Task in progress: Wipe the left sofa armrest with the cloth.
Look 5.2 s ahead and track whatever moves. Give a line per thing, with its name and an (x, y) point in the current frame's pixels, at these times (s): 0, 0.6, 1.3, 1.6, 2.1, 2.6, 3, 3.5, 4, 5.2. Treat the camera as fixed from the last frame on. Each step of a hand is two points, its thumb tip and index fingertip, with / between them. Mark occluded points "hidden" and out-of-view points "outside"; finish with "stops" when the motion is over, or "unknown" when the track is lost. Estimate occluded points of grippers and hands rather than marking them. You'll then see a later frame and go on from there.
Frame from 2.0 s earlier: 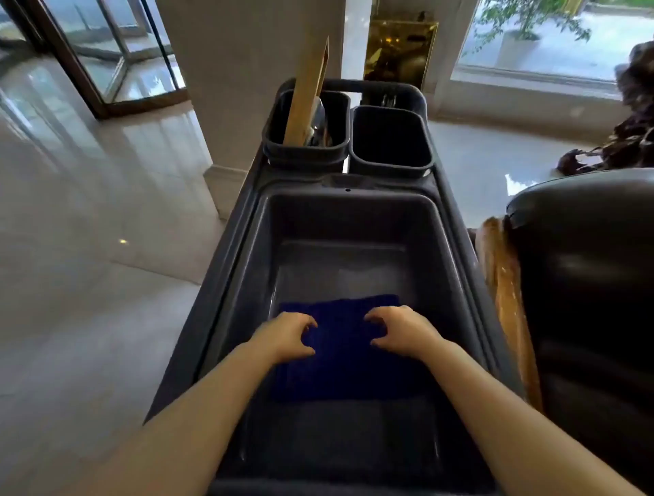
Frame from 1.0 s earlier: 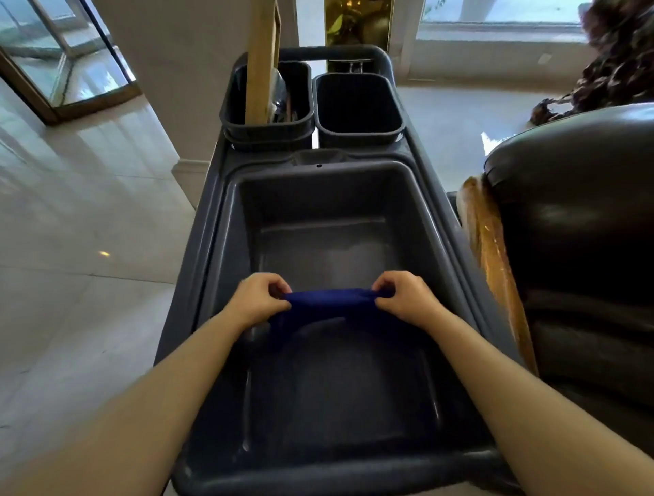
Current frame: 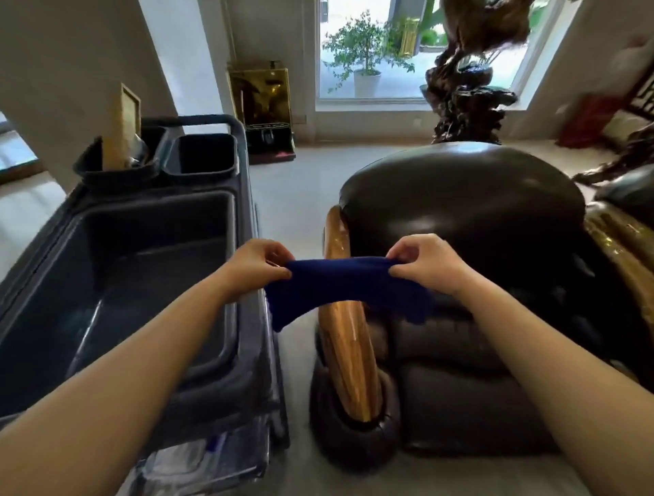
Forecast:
blue cloth: (345, 283) (380, 379) (361, 363) (357, 356) (349, 312) (342, 270) (344, 257) (342, 244) (341, 233) (380, 222)
left hand: (286, 277)/(294, 268) (337, 376)/(344, 370) (347, 354)/(338, 333) (351, 349)/(339, 331) (343, 307)/(332, 293) (338, 264)/(326, 252) (339, 260)/(333, 245) (339, 250)/(336, 234) (338, 236)/(338, 223) (371, 218)/(376, 213)
right hand: (391, 273)/(385, 263) (410, 374)/(407, 363) (373, 350)/(385, 330) (361, 346)/(375, 329) (352, 303)/(364, 286) (343, 261)/(353, 245) (348, 262)/(358, 248) (344, 248)/(347, 233) (344, 232)/(343, 223) (389, 220)/(388, 215)

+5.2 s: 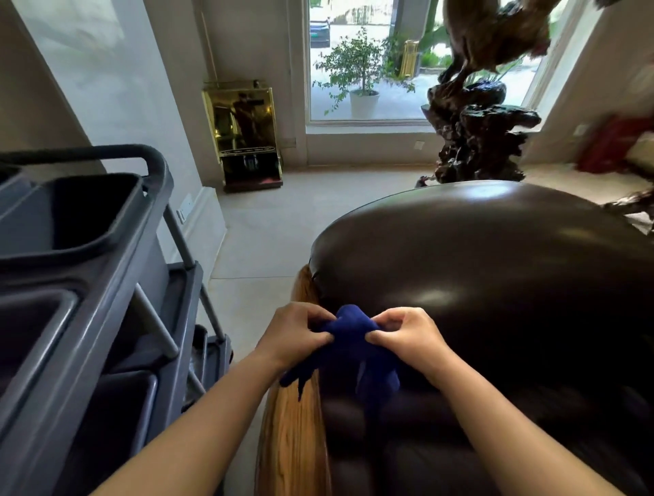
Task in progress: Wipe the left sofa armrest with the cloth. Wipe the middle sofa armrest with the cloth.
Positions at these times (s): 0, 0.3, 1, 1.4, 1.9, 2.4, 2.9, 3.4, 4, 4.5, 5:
blue cloth: (348, 343) (480, 354) hidden hidden outside outside outside outside outside outside outside
left hand: (331, 335)/(342, 323) (455, 322)/(467, 307) unknown
right hand: (365, 337)/(364, 329) (515, 333)/(520, 327) unknown

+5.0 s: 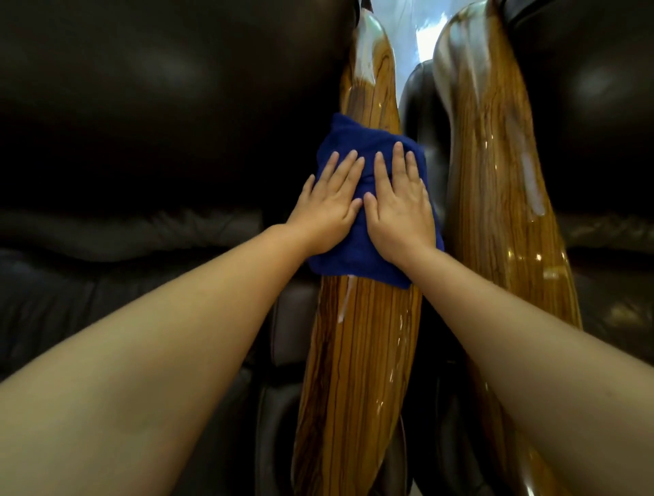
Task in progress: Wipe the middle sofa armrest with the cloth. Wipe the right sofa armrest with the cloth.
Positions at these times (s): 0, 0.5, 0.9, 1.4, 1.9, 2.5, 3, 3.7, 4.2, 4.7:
blue cloth: (365, 202) (363, 252) (359, 285) (351, 342) (352, 385) (347, 439) outside hidden outside (583, 339)
left hand: (360, 198)/(356, 154) (353, 247)/(354, 203) (347, 285)/(347, 240) (338, 352)/(331, 309) (328, 417)/(330, 353) (314, 462)/(324, 433) outside/(381, 485) unknown
right hand: (367, 190)/(384, 150) (367, 244)/(380, 202) (362, 281)/(377, 238) (354, 345)/(366, 302) (365, 423)/(375, 357) (367, 471)/(360, 441) outside unknown

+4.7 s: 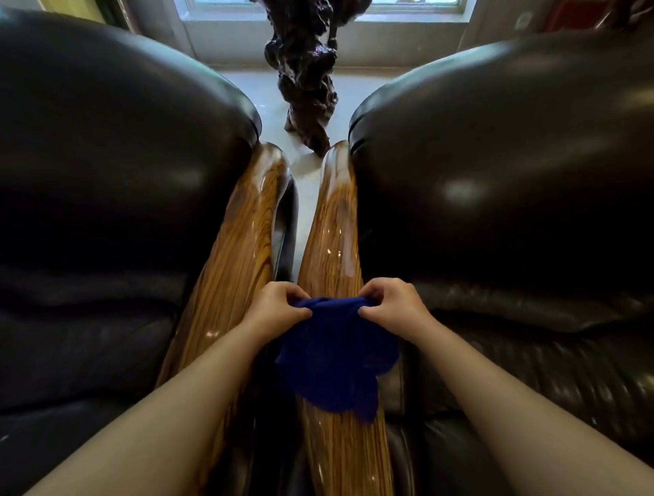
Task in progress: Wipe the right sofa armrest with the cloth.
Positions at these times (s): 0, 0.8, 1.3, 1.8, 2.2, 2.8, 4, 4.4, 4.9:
blue cloth: (335, 353) (337, 307) (337, 245) (339, 228) (341, 211) (342, 209) (359, 251) (409, 195) hidden
left hand: (312, 310)/(316, 302) (333, 286)/(323, 261) (333, 222)/(328, 199) (332, 214)/(325, 188) (335, 194)/(340, 167) (344, 196)/(358, 173) (339, 235)/(344, 236) (368, 172)/(380, 170) unknown
right hand: (356, 309)/(352, 299) (340, 277)/(363, 251) (339, 222)/(357, 199) (344, 212)/(359, 186) (346, 195)/(354, 172) (345, 208)/(363, 179) (368, 245)/(361, 237) (446, 187)/(435, 174) unknown

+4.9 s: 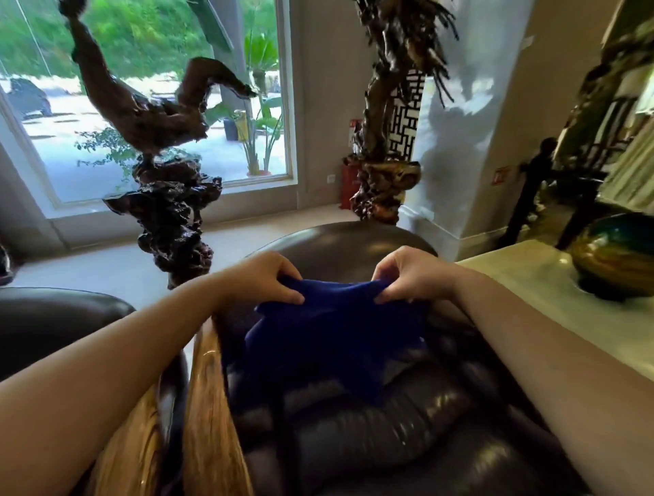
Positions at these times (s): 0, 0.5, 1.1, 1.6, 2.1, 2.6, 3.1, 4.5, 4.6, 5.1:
blue cloth: (335, 329) outside outside outside (629, 357) (566, 332) (544, 331) (505, 312) (500, 309) (478, 296)
left hand: (302, 300)/(307, 297) (579, 336)/(578, 331) (630, 296)/(631, 292) (623, 327)/(620, 323) (597, 352)/(599, 347) (534, 316)/(534, 311) (508, 305)/(508, 300) (491, 303)/(478, 293) (485, 297)/(473, 287) (460, 277)/(450, 268)
right hand: (373, 301)/(370, 297) outside outside outside (636, 340)/(629, 339) (565, 308)/(561, 306) (536, 300)/(531, 300) (491, 296)/(484, 287) (483, 293)/(478, 282) (460, 275)/(455, 267)

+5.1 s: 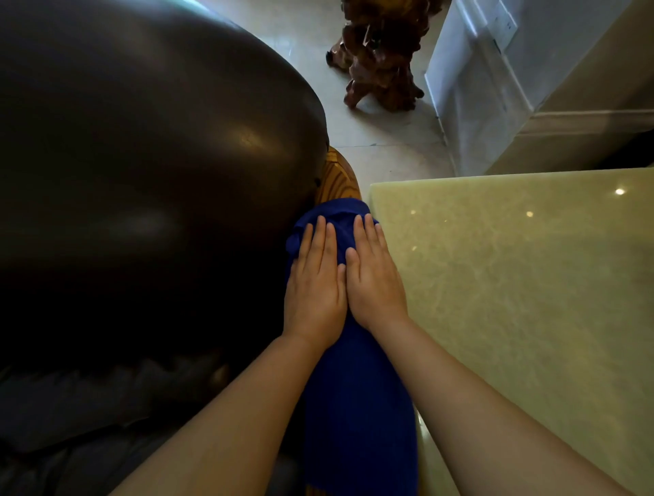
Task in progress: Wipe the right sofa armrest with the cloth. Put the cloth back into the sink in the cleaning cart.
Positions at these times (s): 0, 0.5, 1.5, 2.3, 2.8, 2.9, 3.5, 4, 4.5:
blue cloth: (353, 343) (352, 336) outside hidden hidden hidden hidden hidden hidden
left hand: (341, 260)/(327, 219) (341, 274)/(329, 219) (324, 450)/(342, 420) unknown
right hand: (351, 248)/(361, 215) (360, 275)/(356, 229) (415, 424)/(403, 402) unknown

